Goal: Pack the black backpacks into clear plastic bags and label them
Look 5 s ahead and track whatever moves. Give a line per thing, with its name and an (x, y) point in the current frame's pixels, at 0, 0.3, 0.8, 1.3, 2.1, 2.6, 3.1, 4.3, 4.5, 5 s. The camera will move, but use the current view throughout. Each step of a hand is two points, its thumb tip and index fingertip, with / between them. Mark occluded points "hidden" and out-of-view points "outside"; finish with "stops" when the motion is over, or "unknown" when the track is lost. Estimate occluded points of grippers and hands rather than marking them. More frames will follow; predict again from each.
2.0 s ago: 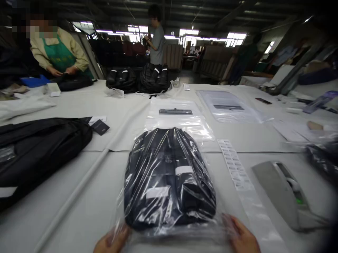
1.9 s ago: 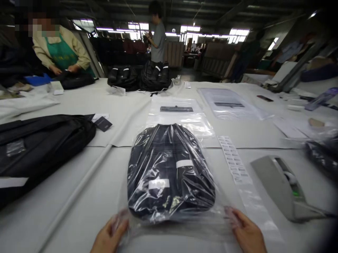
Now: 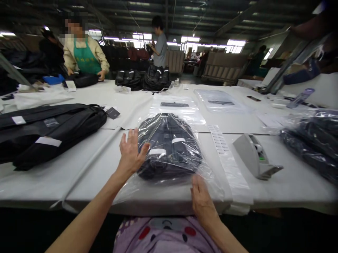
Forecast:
black backpack in clear plastic bag: (169, 150) (167, 148) (166, 147) (166, 150) (165, 147) (163, 149) (161, 150) (166, 150) stops
left hand: (153, 149)/(144, 132) (165, 173)/(169, 157) (162, 176)/(168, 162) (161, 176)/(169, 167) (159, 171)/(168, 161) unknown
right hand: (197, 195)/(191, 181) (208, 203)/(195, 197) (177, 160)/(173, 152) (177, 161)/(174, 153) (182, 170)/(175, 166) unknown

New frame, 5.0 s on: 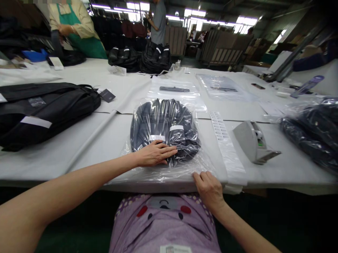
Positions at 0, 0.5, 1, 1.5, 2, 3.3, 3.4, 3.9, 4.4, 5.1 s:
black backpack in clear plastic bag: (165, 134) (166, 134) (165, 133) (165, 129) stops
left hand: (168, 163)/(178, 152) (168, 165)/(177, 153) (170, 160)/(180, 153) (169, 157)/(179, 149) (166, 160)/(179, 150) (164, 164)/(178, 153) (165, 163)/(177, 150) (154, 157)/(156, 158) (155, 162)/(159, 161) (157, 187)/(159, 160)
right hand: (196, 177)/(194, 175) (177, 184)/(176, 175) (173, 184)/(164, 184) (162, 180)/(161, 170) (150, 191)/(149, 173) (180, 151)/(177, 150) (180, 152)/(176, 150) (182, 156)/(176, 155) (181, 157)/(175, 156) (187, 164)/(182, 163)

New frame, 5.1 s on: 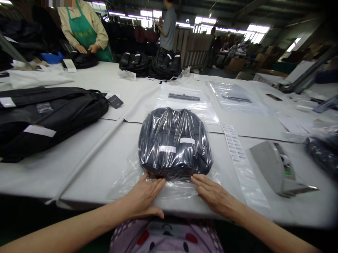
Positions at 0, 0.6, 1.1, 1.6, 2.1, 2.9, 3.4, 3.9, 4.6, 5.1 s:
left hand: (165, 221)/(167, 183) (158, 187)/(163, 187) (160, 191)/(163, 189) unknown
right hand: (200, 193)/(195, 191) (201, 187)/(196, 186) (198, 177)/(192, 172) unknown

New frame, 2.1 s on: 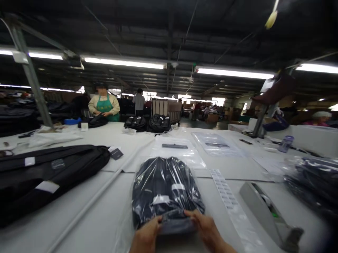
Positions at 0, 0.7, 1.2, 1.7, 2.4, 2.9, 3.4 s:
left hand: (160, 227)/(165, 219) (162, 209)/(157, 215) (163, 214)/(158, 214) unknown
right hand: (192, 219)/(185, 217) (187, 201)/(189, 214) (186, 204)/(189, 209) (187, 213)/(173, 209) (185, 206)/(179, 199) (215, 236)/(207, 217) (220, 200)/(219, 199)

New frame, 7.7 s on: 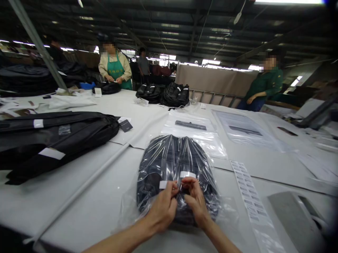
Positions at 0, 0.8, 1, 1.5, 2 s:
left hand: (176, 200)/(180, 189) (111, 243)/(120, 207) (125, 222)/(131, 214) (113, 206)/(117, 211) (121, 184)/(123, 187)
right hand: (185, 194)/(185, 181) (169, 201)/(172, 202) (170, 201)/(174, 202) (173, 198)/(172, 190) (171, 194)/(171, 199)

